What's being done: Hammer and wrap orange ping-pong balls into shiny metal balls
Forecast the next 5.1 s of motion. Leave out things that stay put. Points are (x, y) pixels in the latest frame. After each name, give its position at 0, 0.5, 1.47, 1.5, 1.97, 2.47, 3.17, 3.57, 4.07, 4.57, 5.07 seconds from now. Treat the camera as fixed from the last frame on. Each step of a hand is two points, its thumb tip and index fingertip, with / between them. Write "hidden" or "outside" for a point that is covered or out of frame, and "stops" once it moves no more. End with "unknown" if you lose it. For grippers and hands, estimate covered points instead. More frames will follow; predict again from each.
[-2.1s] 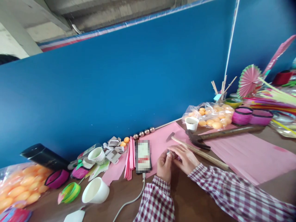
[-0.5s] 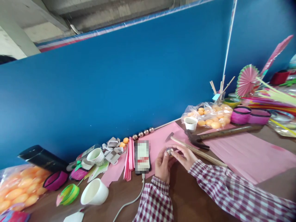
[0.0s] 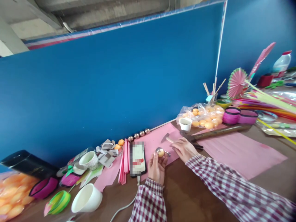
left hand: (155, 152)/(159, 151) (154, 152)/(159, 151) (156, 152)/(158, 151) (156, 152)/(158, 151) (156, 152)/(158, 151) (158, 152)/(158, 150) (157, 152)/(157, 147) (159, 153)/(157, 146) (161, 154)/(158, 147) stops
right hand: (173, 147)/(169, 147) (168, 152)/(169, 156) (171, 151)/(168, 152) (171, 151)/(168, 152) (171, 150)/(170, 153) (170, 149)/(167, 150) (168, 148)/(168, 149) (166, 150)/(166, 151) (166, 152)/(166, 154) stops

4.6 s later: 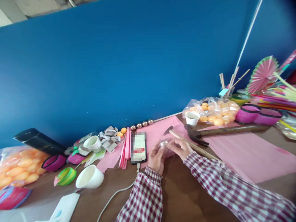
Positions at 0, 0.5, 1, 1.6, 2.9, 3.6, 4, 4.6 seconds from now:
right hand: (168, 145)/(168, 147) (168, 145)/(168, 147) (168, 146)/(168, 148) (167, 146)/(168, 148) (167, 146)/(165, 141) stops

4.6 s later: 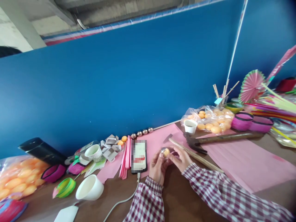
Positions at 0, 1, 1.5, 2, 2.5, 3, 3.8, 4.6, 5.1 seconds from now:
orange ball partly covered in shiny metal: (165, 152) (158, 151) (155, 152) stops
small hammer with light wooden handle: (193, 155) (192, 151) (191, 151) (188, 151) (187, 154) (188, 154) (187, 153) (186, 153) (193, 146)
left hand: (162, 154)/(161, 148) (156, 153)/(153, 146) (153, 152)/(152, 149) (152, 153)/(152, 150) (153, 153)/(151, 148) (155, 153)/(150, 147) (151, 152)/(151, 149) (153, 152)/(151, 150) (152, 152)/(153, 151)
right hand: (168, 153)/(165, 148) (186, 146)/(185, 148) (181, 147)/(184, 147) (179, 150)/(176, 145) (178, 151)/(175, 146) (178, 151)/(175, 146) (179, 150)/(176, 145) (178, 152)/(174, 146) (183, 144)/(178, 137)

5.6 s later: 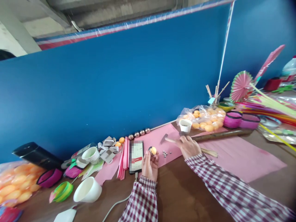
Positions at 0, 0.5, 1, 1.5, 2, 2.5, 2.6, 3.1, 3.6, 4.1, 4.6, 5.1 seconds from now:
orange ball partly covered in shiny metal: (153, 151) (155, 151) (157, 152) (158, 151) (161, 152) stops
small hammer with light wooden handle: (190, 146) (187, 153) stops
left hand: (149, 151)/(151, 150) (151, 151)/(153, 151) (154, 152)/(155, 151) (158, 153)/(155, 147) (161, 153)/(158, 147) (163, 155)/(159, 147) (163, 155)/(159, 147) (164, 156)/(160, 148) stops
right hand: (179, 142)/(176, 142) (173, 148)/(171, 148) (171, 152)/(170, 153) (165, 155)/(165, 155) (167, 153)/(166, 153) (168, 150)/(168, 151) (168, 150)/(169, 151) (168, 151)/(167, 152) (166, 154)/(167, 155) stops

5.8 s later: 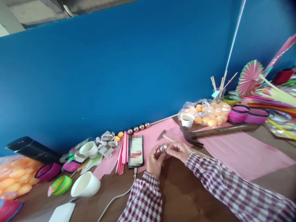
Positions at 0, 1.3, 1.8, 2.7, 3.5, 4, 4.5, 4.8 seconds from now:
orange ball partly covered in shiny metal: (164, 148) (164, 148) (164, 149) (164, 148) (163, 149) (157, 149) (150, 150) (149, 150)
left hand: (165, 154)/(161, 144) (166, 154)/(163, 144) (166, 154)/(163, 143) (165, 152)/(163, 143) (159, 148)/(160, 145) (155, 147)/(155, 145) (155, 152)/(148, 144) (151, 151)/(146, 144)
right hand: (167, 151)/(168, 152) (167, 150)/(168, 150) (167, 151)/(165, 145) (167, 150)/(165, 144) (168, 150)/(165, 143) (174, 145)/(169, 137) (181, 142)/(177, 141) (175, 144)/(172, 139)

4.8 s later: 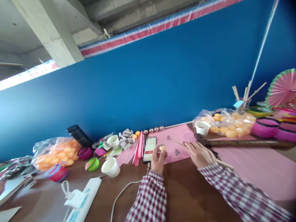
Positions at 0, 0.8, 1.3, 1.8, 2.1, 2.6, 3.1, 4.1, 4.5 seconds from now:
right hand: (187, 147)/(185, 142) (185, 150)/(179, 143) (186, 150)/(180, 143) (186, 150)/(180, 143) (186, 151)/(180, 143) (188, 148)/(183, 141) (188, 147)/(183, 141) (191, 147)/(189, 146) (179, 152)/(179, 153)

